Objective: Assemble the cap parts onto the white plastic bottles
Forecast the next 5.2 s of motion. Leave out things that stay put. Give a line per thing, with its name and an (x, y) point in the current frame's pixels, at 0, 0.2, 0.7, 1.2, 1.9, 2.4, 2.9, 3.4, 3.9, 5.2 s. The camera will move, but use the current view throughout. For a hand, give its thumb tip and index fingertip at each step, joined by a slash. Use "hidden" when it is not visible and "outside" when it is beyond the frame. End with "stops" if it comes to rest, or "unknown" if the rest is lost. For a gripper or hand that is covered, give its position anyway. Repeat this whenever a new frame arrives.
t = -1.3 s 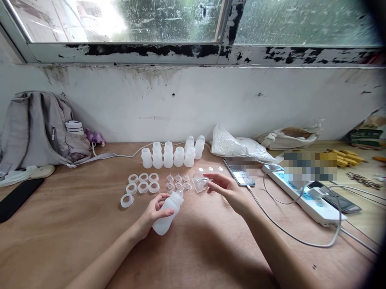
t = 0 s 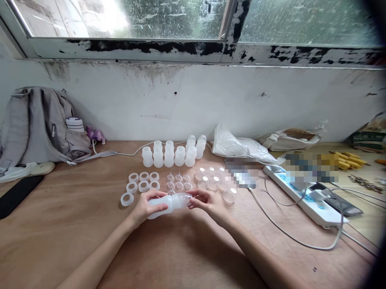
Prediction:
white plastic baby bottle: (162, 206) (160, 207) (163, 209) (163, 212) (168, 217) (167, 209) (177, 140) (180, 143) (178, 145) (181, 143)
clear dome bottle cap: (182, 200) (180, 204) (182, 206) (181, 210) (185, 212) (182, 204) (194, 129) (181, 133) (179, 137) (181, 137)
white screw collar ring: (154, 185) (154, 185) (154, 185) (154, 185) (154, 185) (154, 185) (154, 185) (155, 186) (156, 186) (165, 199)
left hand: (168, 206)/(168, 197) (167, 208)/(165, 200) (169, 212)/(167, 203) (163, 201)/(162, 209) (165, 209)/(170, 206) (161, 204)/(167, 202) (155, 193)/(156, 184) (148, 193)/(154, 189) (151, 194)/(156, 186) (167, 202)/(165, 190)
right hand: (191, 200)/(185, 194) (189, 203)/(184, 197) (190, 205)/(186, 201) (187, 210)/(184, 206) (191, 209)/(187, 199) (186, 201)/(182, 194) (192, 131)/(191, 118) (181, 133)/(180, 127) (181, 141)/(177, 136) (175, 197)/(177, 192)

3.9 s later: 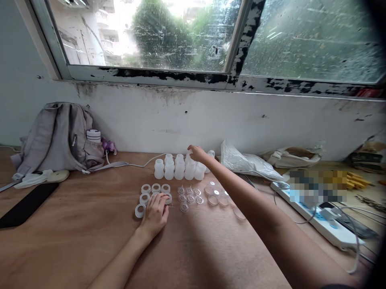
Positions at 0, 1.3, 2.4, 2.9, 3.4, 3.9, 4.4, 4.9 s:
white screw collar ring: (167, 198) (177, 213) (179, 215) (182, 214) (182, 218) (179, 221) (179, 220) (180, 217)
clear silicone nipple: (184, 207) (190, 208) (188, 213) (187, 213) (186, 218) (183, 221) (184, 221) (184, 217)
left hand: (166, 206)/(171, 199) (185, 215)/(180, 202) (186, 219)/(184, 207) (184, 218)/(186, 204) (185, 221)/(187, 213) (182, 221)/(182, 219) (181, 220)/(184, 215) (182, 219)/(183, 212)
right hand: (192, 155)/(187, 150) (191, 210)/(192, 205) (193, 218)/(190, 210) (191, 209)/(186, 207) (191, 216)/(188, 212) (189, 222)/(187, 220) (189, 220)/(188, 220) (188, 221)/(185, 214)

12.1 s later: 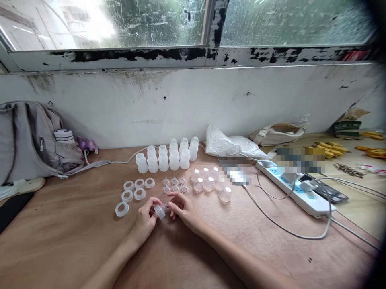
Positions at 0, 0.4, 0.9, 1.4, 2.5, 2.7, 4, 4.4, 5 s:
white screw collar ring: (159, 211) (160, 206) (162, 205) (174, 199) (177, 196) (178, 197) (174, 202) (174, 203) (174, 207)
clear silicone nipple: (164, 209) (166, 206) (168, 204) (178, 197) (181, 197) (182, 199) (179, 198) (179, 198) (180, 202)
white plastic baby bottle: (163, 150) (163, 150) (163, 150) (163, 150) (144, 181) (153, 209) (161, 220) stops
left hand: (160, 210)/(161, 207) (157, 203)/(159, 197) (165, 208)/(163, 200) (162, 147)/(160, 144) (131, 163)/(143, 163) (151, 189)/(159, 190) (170, 208)/(172, 202) (170, 210)/(171, 202) (171, 212)/(173, 205)
right hand: (169, 203)/(168, 198) (169, 203)/(170, 204) (172, 200)/(173, 203) (181, 191)/(182, 194) (184, 189)/(184, 192) (185, 188)/(185, 192) (181, 192)/(182, 196) (181, 192)/(184, 198) (179, 193)/(187, 203)

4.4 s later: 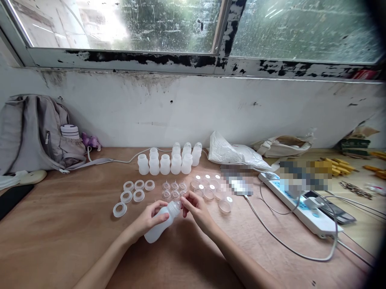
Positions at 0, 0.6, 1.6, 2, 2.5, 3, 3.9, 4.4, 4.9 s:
white screw collar ring: (174, 209) (173, 212) (173, 211) (177, 213) (177, 217) (171, 212) (171, 196) (173, 198) (175, 202)
clear silicone nipple: (179, 204) (179, 208) (179, 206) (180, 206) (180, 212) (174, 207) (176, 192) (179, 195) (181, 200)
white plastic baby bottle: (159, 226) (158, 228) (161, 227) (170, 242) (170, 246) (168, 220) (160, 205) (158, 205) (160, 208)
clear dome bottle cap: (226, 206) (226, 206) (226, 206) (226, 206) (226, 206) (226, 206) (197, 194) (193, 197) (193, 200)
left hand: (169, 215)/(171, 207) (170, 218)/(172, 210) (174, 222)/(174, 220) (182, 241)/(184, 235) (183, 251)/(186, 228) (176, 226)/(172, 210) (166, 213)/(160, 197) (161, 205)/(159, 198) (163, 208)/(162, 201)
right hand: (181, 198)/(184, 204) (180, 198)/(187, 209) (174, 210)/(174, 206) (174, 218)/(169, 212) (170, 219)/(170, 218) (161, 207)/(164, 207) (202, 198)/(200, 187) (197, 205)/(198, 194) (198, 202)/(195, 193)

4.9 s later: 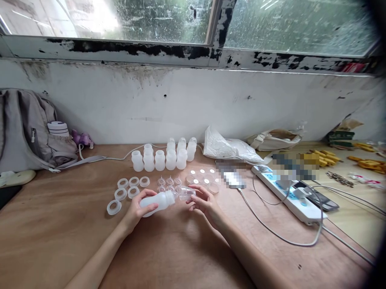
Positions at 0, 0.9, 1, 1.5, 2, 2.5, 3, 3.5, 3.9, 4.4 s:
white screw collar ring: (169, 197) (178, 211) (178, 211) (182, 221) (184, 228) (172, 203) (165, 131) (156, 141) (157, 145) (157, 145)
clear silicone nipple: (176, 195) (185, 210) (185, 210) (188, 220) (190, 227) (177, 203) (170, 126) (157, 136) (156, 138) (155, 140)
white plastic baby bottle: (154, 204) (162, 213) (162, 213) (164, 222) (166, 231) (156, 209) (154, 146) (154, 148) stops
clear dome bottle cap: (187, 194) (188, 210) (188, 211) (189, 220) (191, 227) (179, 202) (170, 126) (157, 135) (157, 141) (157, 141)
left hand: (158, 204)/(156, 197) (166, 219)/(164, 207) (166, 219)/(164, 207) (169, 226)/(165, 216) (161, 224)/(164, 227) (150, 202)/(153, 203) (141, 190)/(141, 183) (145, 197)/(148, 195) (146, 197)/(149, 196) (147, 199)/(151, 197)
right hand: (192, 197)/(190, 187) (188, 197)/(193, 213) (188, 197)/(195, 214) (189, 204)/(187, 219) (191, 212)/(188, 226) (179, 198)/(174, 199) (166, 129)/(171, 121) (156, 136)/(157, 131) (160, 143)/(159, 138) (162, 154)/(159, 150)

